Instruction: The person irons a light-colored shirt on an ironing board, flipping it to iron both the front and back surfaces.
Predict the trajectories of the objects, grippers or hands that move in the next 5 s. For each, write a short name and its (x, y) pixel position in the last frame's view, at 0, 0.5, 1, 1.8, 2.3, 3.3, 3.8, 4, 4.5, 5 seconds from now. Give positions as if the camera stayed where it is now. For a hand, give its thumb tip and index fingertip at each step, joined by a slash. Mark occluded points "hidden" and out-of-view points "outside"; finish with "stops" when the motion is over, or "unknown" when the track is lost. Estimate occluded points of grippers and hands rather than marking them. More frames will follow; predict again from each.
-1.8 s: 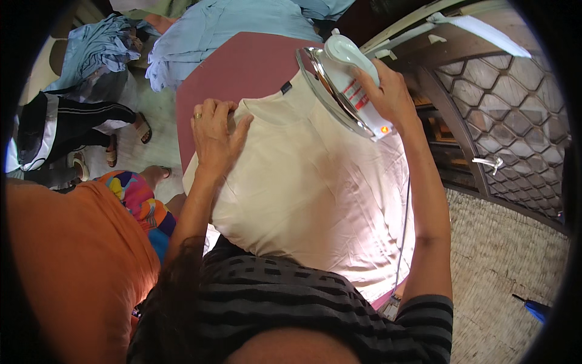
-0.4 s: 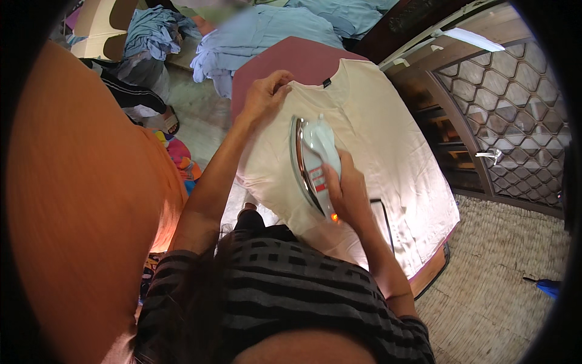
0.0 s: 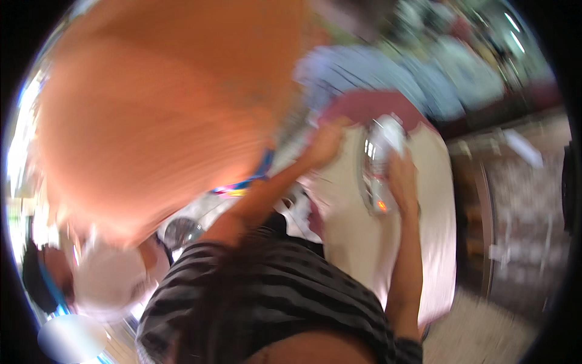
white and chrome clothes iron: (380, 164) (376, 159) (383, 147) (368, 191) (410, 244) (418, 168) (415, 173) (411, 167) (399, 148) (383, 151)
left hand: (339, 137)/(346, 123) (341, 133)/(344, 124) (342, 131)/(345, 119) (338, 136)/(340, 126) (380, 134)/(375, 124) (371, 136)/(372, 126) (375, 131)/(369, 126) (376, 129)/(370, 126) (345, 135)/(334, 131) (343, 131)/(332, 132)
right hand: (388, 151)/(389, 152) (394, 139)/(394, 139) (394, 130)/(394, 132) (379, 187)/(382, 185) (426, 249)/(421, 248) (423, 164)/(431, 165) (423, 173)/(431, 173) (418, 165)/(425, 166) (401, 130)/(408, 141) (390, 128)/(393, 142)

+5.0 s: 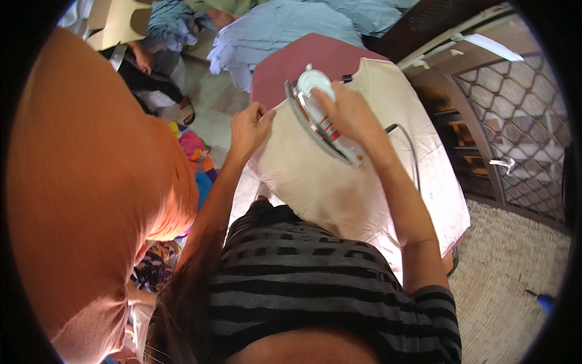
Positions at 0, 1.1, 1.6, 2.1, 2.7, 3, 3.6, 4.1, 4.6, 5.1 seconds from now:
white and chrome clothes iron: (321, 116) (404, 101) (413, 114) (406, 95) (390, 83) (392, 88) (411, 118) (442, 208) (399, 226) (387, 221)
left hand: (272, 111)/(263, 117) (365, 60)/(356, 58) (386, 63)/(380, 59) (358, 62)/(355, 59) (330, 70)/(329, 67) (351, 138)/(359, 128) (369, 193)/(383, 174) (366, 225)/(380, 203) (327, 172)/(334, 159) (348, 109)/(337, 106)
right hand: (314, 91)/(330, 98) (412, 78)/(416, 92) (421, 94)/(426, 111) (412, 71)/(417, 87) (392, 61)/(400, 73) (393, 67)/(398, 73) (413, 93)/(415, 98) (451, 195)/(451, 193) (406, 221)/(410, 223) (397, 214)/(397, 220)

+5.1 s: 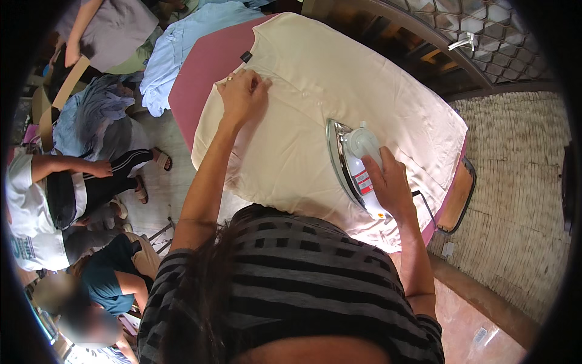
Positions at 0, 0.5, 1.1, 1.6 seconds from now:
white and chrome clothes iron: (359, 168) (319, 144) (302, 129) (302, 133)
left hand: (267, 83)/(257, 86) (268, 80)/(267, 78) stops
right hand: (364, 156)/(373, 162) (323, 135)/(336, 145) (305, 127)/(320, 136) (305, 128)/(320, 136)

